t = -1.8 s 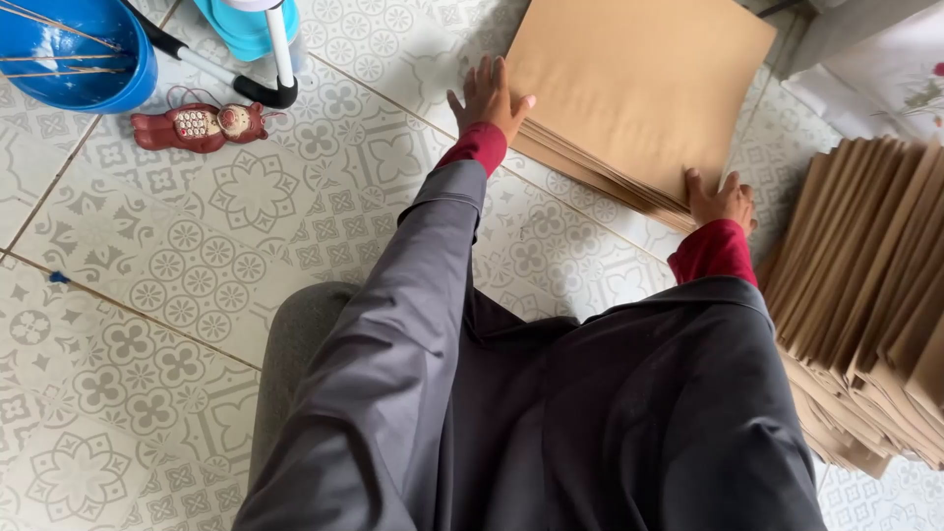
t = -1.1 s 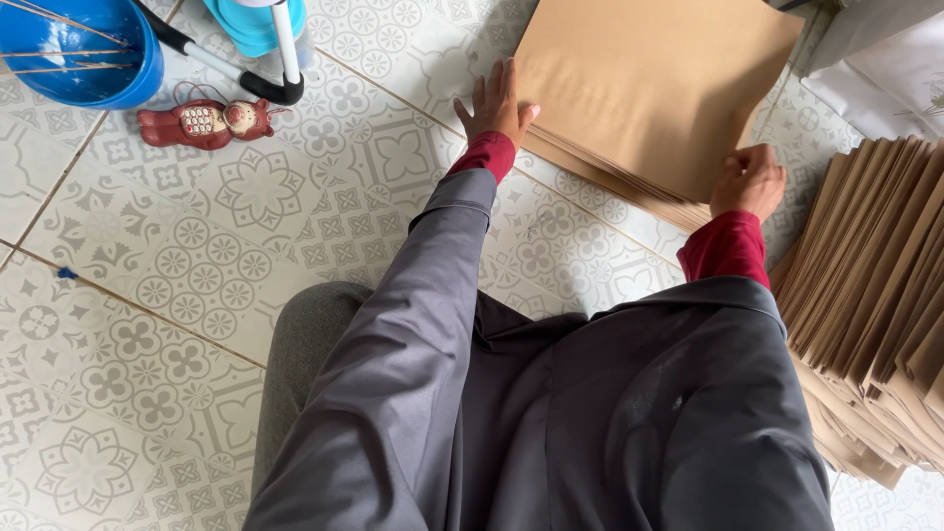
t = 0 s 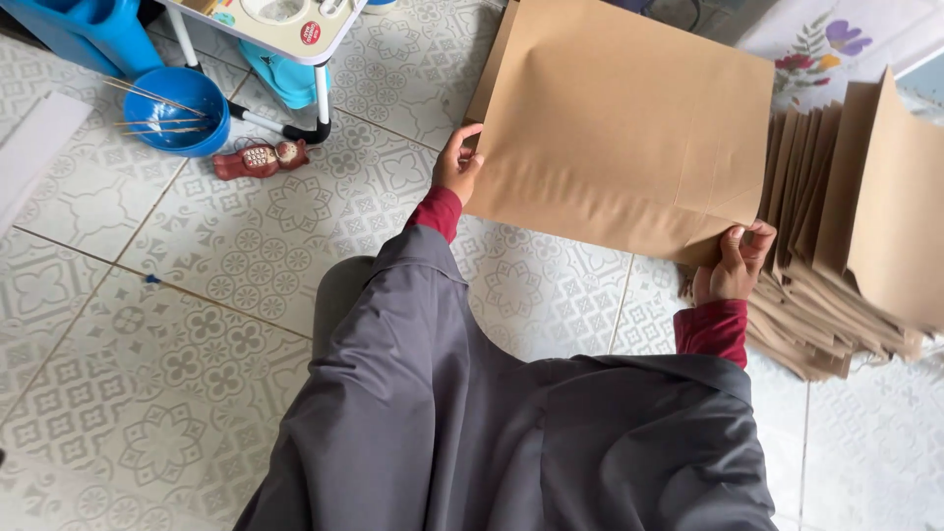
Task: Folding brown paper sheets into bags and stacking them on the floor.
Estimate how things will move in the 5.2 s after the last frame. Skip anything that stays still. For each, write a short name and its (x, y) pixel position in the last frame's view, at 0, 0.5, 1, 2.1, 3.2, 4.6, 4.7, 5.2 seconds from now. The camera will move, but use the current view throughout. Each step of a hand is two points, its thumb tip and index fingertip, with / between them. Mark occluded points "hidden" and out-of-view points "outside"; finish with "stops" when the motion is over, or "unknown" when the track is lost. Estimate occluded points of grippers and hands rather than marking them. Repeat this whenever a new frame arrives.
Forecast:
brown paper bag sheet: (619, 130) (658, 199) (633, 210) (576, 196) (568, 217) (566, 216) (566, 220) (565, 230)
left hand: (477, 162)/(480, 129) (508, 199)/(499, 182) (495, 191)/(485, 190) (486, 223)/(457, 218) (523, 279)/(526, 246) (451, 249)/(481, 225) (447, 244)/(476, 225) (490, 259)/(500, 240)
right hand: (734, 225)/(748, 228) (770, 303)/(789, 308) (736, 302)/(744, 290) (638, 286)/(646, 300) (598, 293)/(617, 266) (624, 303)/(641, 290) (629, 308)/(649, 295) (549, 314)/(540, 285)

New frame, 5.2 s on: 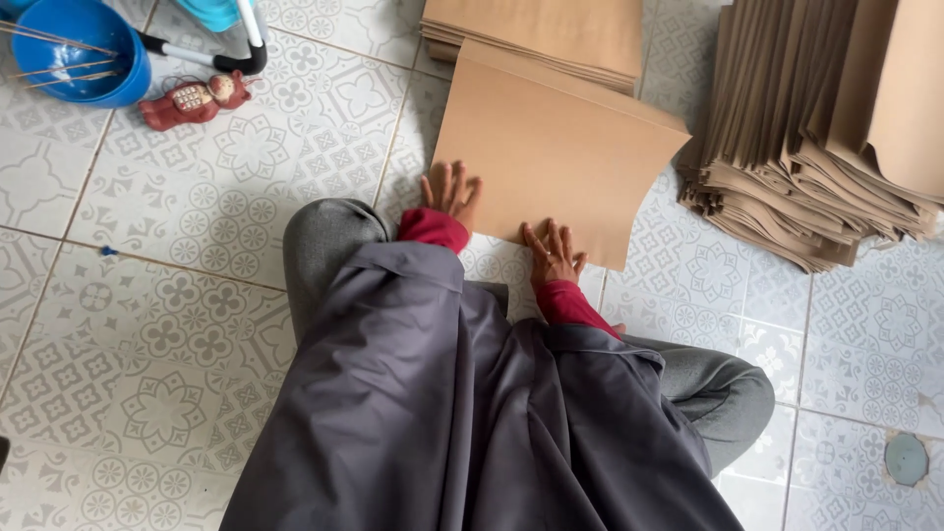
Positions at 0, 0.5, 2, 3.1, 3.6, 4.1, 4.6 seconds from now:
brown paper bag sheet: (549, 159) (522, 187) (502, 176) (535, 176) (504, 167) (520, 180) (577, 169)
left hand: (469, 199)/(478, 178) (513, 280)/(519, 223) (500, 271)/(511, 231) (504, 264)/(508, 234) (506, 257)/(512, 224) (512, 275)/(519, 232) (499, 217)/(440, 178)
right hand: (537, 255)/(525, 225) (519, 275)/(523, 255) (549, 120)/(566, 99) (445, 96)/(453, 68) (492, 102)/(509, 73) (553, 107)/(555, 109) (721, 174)/(717, 174)

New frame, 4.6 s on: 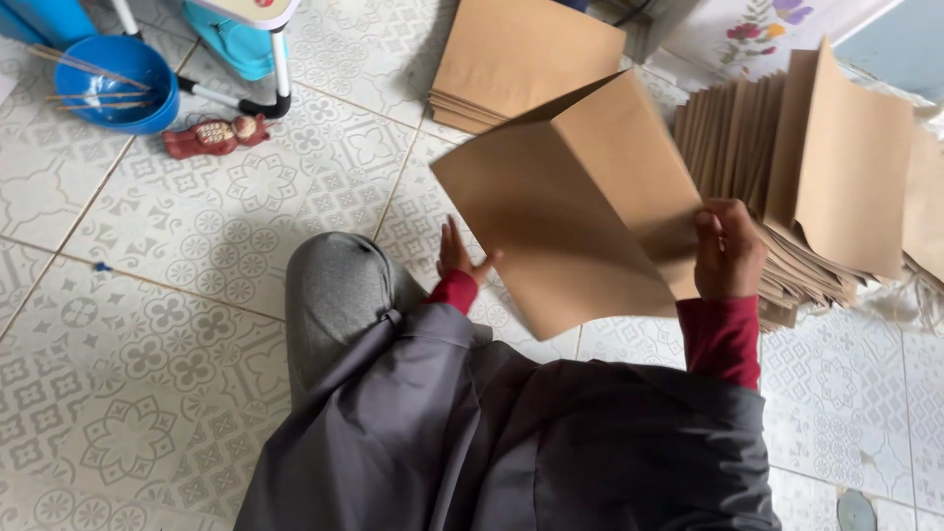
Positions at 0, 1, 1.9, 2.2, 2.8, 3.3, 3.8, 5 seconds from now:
brown paper bag sheet: (575, 207) (581, 230) (559, 238) (548, 243) (542, 247) (534, 260) (542, 270) (544, 232)
left hand: (501, 250)/(449, 213) (490, 233)/(485, 233) (476, 229)/(474, 201) (482, 240)/(506, 217) (487, 229)/(494, 213) (489, 216)/(496, 188) (490, 212)/(498, 183) (487, 273)/(497, 225)
right hand: (700, 211)/(697, 211) (634, 280)/(646, 274) (615, 269)/(641, 261) (592, 272)/(595, 270) (589, 274)/(588, 245) (577, 286)/(584, 232) (575, 278)/(591, 217) (564, 309)/(579, 244)

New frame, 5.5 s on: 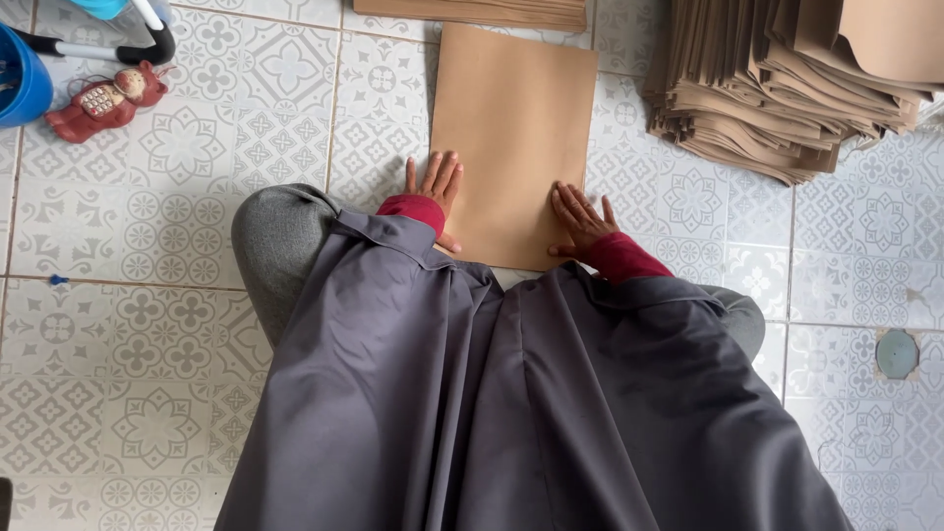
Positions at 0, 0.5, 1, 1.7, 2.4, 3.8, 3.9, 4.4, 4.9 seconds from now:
brown paper bag sheet: (510, 148) (515, 150) (511, 167) outside outside (898, 29) stops
left hand: (458, 250)/(458, 167) (462, 247)/(459, 177) (437, 218)/(423, 190) (686, 109)/(696, 12) (833, 12)/outside outside (371, 3)/outside (398, 8)/outside (396, 12)/outside
right hand: (549, 255)/(552, 193) (548, 257)/(558, 201) (553, 243)/(568, 224) (917, 139)/outside outside outside outside outside outside

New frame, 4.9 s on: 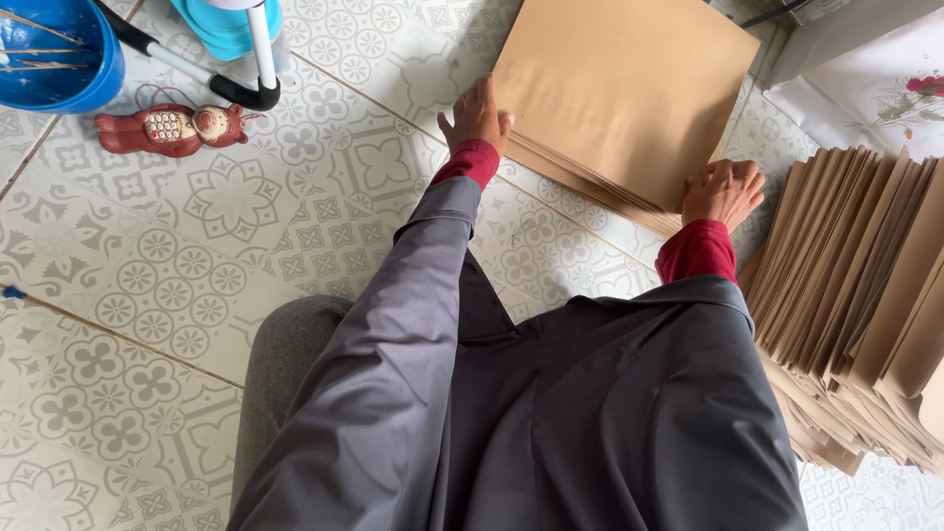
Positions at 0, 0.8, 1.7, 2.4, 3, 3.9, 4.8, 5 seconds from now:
brown paper bag sheet: (624, 89) (646, 117) (689, 347) (635, 382) (635, 268) (599, 257) (591, 256) (584, 251)
left hand: (506, 121)/(488, 76) (505, 122)/(496, 87) (530, 316)/(518, 310) (491, 338)/(486, 330) (479, 299)/(453, 294) (519, 310)/(528, 277) (517, 307)/(520, 268) (498, 292)/(504, 251)
right hand: (699, 176)/(707, 177) (783, 209)/(791, 208) (844, 462)/(851, 460) (765, 447)/(764, 446) (687, 371)/(695, 381) (636, 356)/(672, 338) (536, 316)/(568, 291) (571, 320)/(597, 299)

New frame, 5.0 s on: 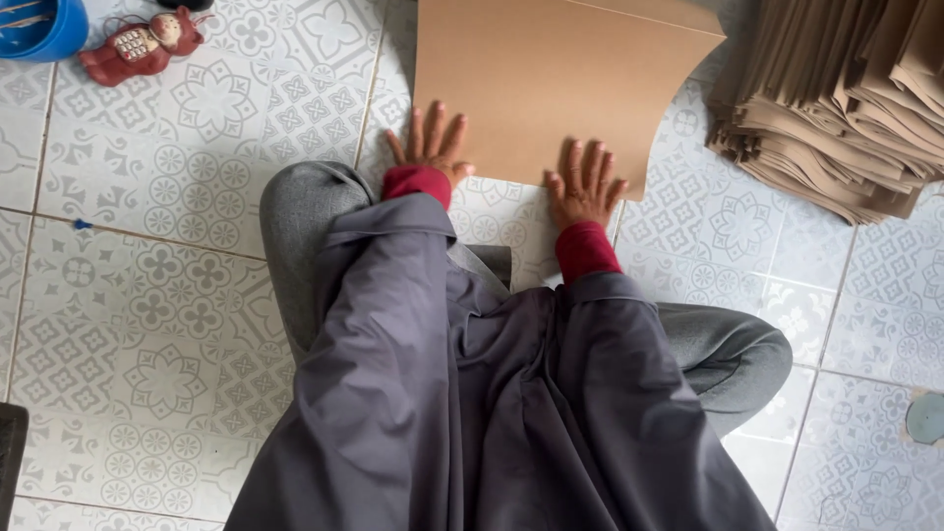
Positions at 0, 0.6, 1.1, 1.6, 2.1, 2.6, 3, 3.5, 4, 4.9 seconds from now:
brown paper bag sheet: (543, 86) (547, 78) (544, 90) (515, 150) (504, 133) (501, 131) (506, 135) (503, 138) (506, 135) (514, 125)
left hand: (466, 163)/(461, 117) (422, 138)/(433, 101) (473, 151)/(479, 136) (511, 252)/(517, 192) (510, 252)/(509, 192) (496, 250)/(507, 198) (496, 241)/(509, 195) (504, 254)/(511, 196) (501, 254)/(515, 197) (494, 240)/(499, 190)
right hand: (553, 172)/(577, 142) (633, 185)/(651, 141) (527, 217)/(506, 180) (506, 257)/(508, 242) (492, 145)/(500, 93) (488, 60)/(513, 25) (496, 55)/(516, 18) (603, 57)/(642, 33) (500, 63)/(514, 21) (406, 53)/outside

